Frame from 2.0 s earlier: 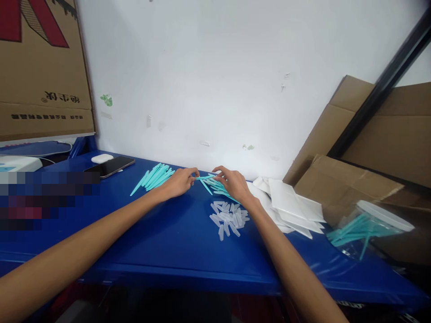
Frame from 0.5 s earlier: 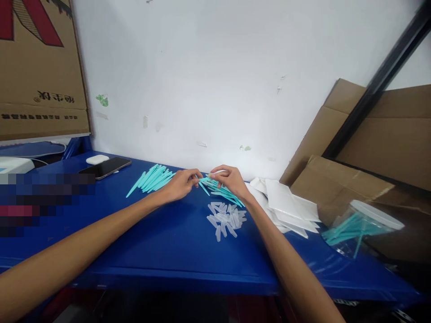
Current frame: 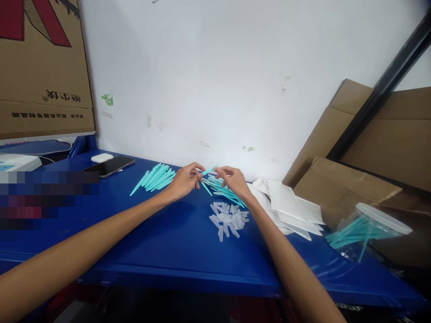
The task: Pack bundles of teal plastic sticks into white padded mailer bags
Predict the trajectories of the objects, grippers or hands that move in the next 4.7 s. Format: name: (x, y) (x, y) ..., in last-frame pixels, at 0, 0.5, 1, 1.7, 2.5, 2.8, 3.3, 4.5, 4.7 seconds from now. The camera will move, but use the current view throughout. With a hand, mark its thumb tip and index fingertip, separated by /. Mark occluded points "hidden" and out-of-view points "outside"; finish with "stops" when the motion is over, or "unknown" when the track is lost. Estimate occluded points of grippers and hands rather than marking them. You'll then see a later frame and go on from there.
teal plastic stick: (205, 172) (237, 178) hidden hidden hidden hidden hidden hidden hidden
clear plastic cap: (213, 169) (236, 162) hidden hidden hidden hidden hidden hidden hidden
teal plastic stick: hidden (181, 175) (180, 177) (192, 177) (205, 174) (205, 176) (208, 176) hidden hidden
clear plastic cap: hidden hidden hidden (216, 192) (219, 168) (216, 171) (216, 169) hidden hidden
left hand: (204, 174)/(205, 172) (178, 179)/(177, 178) (175, 182)/(176, 183) (181, 181)/(188, 179) (203, 176)/(200, 183) (205, 178)/(202, 185) (208, 176)/(204, 187) (172, 182)/(173, 180) (171, 181)/(174, 180)
right hand: (218, 168)/(216, 175) (233, 166)/(232, 171) (225, 181)/(225, 182) (211, 198)/(211, 198) (219, 166)/(220, 168) (215, 169)/(219, 170) (217, 166)/(217, 165) (227, 180)/(227, 182) (220, 183)/(219, 184)

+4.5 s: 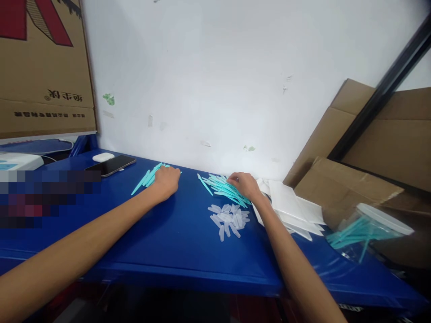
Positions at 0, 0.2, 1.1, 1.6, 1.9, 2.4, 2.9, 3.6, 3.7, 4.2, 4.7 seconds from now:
teal plastic stick: (180, 172) (181, 175) (194, 173) (208, 175) (209, 176) (212, 173) (239, 175) hidden hidden hidden hidden
clear plastic cap: hidden hidden (219, 172) (224, 168) (223, 169) (222, 168) (235, 166) hidden hidden hidden hidden
teal plastic stick: hidden hidden hidden hidden hidden hidden hidden hidden hidden (182, 174) (198, 174)
left hand: (173, 182)/(174, 179) (172, 180)/(175, 180) (188, 179)/(189, 176) (206, 177)/(204, 178) (207, 178)/(205, 178) (210, 177)/(209, 179) (174, 177)/(174, 175) (178, 180)/(176, 177) (176, 181)/(174, 179) (173, 179)/(175, 178) (190, 176)/(191, 182)
right hand: (228, 180)/(228, 182) (221, 183)/(220, 184) (219, 177)/(214, 173) (224, 166)/(227, 173) (221, 167)/(224, 174) (215, 170)/(215, 175) (234, 165)/(235, 173) (218, 192)/(218, 190) (214, 205)/(213, 200) (213, 215)/(209, 210) (212, 183)/(213, 185)

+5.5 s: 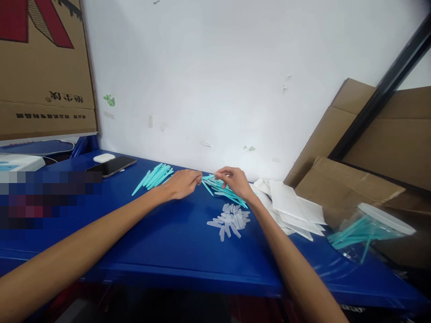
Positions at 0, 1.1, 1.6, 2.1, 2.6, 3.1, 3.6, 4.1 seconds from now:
teal plastic stick: hidden (185, 180) (195, 174) (197, 176) (207, 177) (206, 177) (208, 176) (212, 175)
clear plastic cap: hidden hidden hidden (218, 195) (219, 171) (220, 168) (215, 169) (215, 168)
left hand: (200, 178)/(198, 186) (177, 182)/(178, 184) (191, 174)/(191, 177) (196, 178)/(195, 178) (207, 179)/(208, 180) (209, 178)/(209, 179) (209, 176)/(209, 180) (210, 178)/(212, 175)
right hand: (216, 173)/(215, 177) (230, 177)/(232, 180) (224, 200)/(222, 196) (217, 197)/(216, 196) (219, 169)/(221, 172) (220, 166)/(222, 174) (217, 166)/(219, 174) (216, 166)/(217, 174)

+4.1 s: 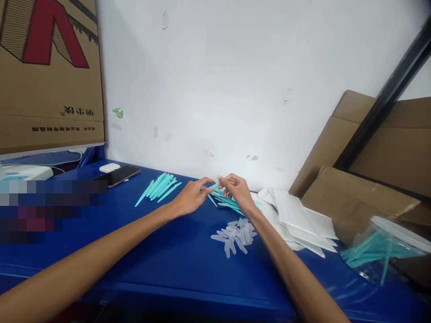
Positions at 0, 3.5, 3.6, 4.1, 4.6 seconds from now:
teal plastic stick: (170, 192) (194, 190) (197, 187) (208, 178) (215, 185)
left hand: (215, 189)/(216, 185) (193, 201)/(193, 196) (190, 199)/(193, 196) (204, 190)/(210, 191) (210, 194)/(212, 203)

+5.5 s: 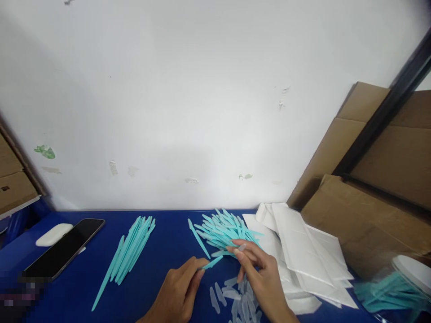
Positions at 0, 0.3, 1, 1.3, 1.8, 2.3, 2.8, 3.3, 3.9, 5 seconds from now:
teal plastic stick: (207, 266) (206, 266) (208, 274) (207, 279) (211, 279) (267, 232) (255, 236) (263, 231) hidden hidden
clear plastic cap: (236, 249) (232, 253) (223, 268) (221, 275) (227, 276) (286, 227) (268, 224) (253, 214) hidden hidden
left hand: (201, 276)/(211, 263) (202, 275)/(211, 262) (204, 280)/(214, 266) (202, 285)/(209, 260) (204, 288)/(212, 272) (192, 262)/(199, 263) (193, 266)/(199, 273) (195, 267)/(200, 275) (195, 266)/(199, 274) (197, 270)/(200, 279)
right hand: (236, 251)/(230, 246) (235, 252)/(234, 255) (223, 266)/(218, 263) (220, 273)/(214, 273) (217, 281)/(212, 284) (275, 229)/(270, 219) (257, 231)/(253, 224) (261, 228)/(261, 213) (249, 236)/(241, 228) (235, 249)/(232, 234)

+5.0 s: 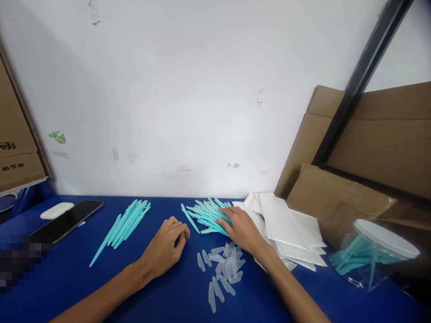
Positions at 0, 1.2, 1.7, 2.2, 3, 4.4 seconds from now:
left hand: (184, 233)/(187, 242) (166, 219)/(170, 219) (133, 211)/(132, 210) (134, 227)/(133, 223) (134, 226)/(132, 228) (170, 235)/(169, 243)
right hand: (219, 218)/(218, 210) (208, 227)/(202, 224) (190, 266)/(190, 260) (193, 268)/(196, 262) (196, 257)/(202, 251) (206, 227)/(198, 215)

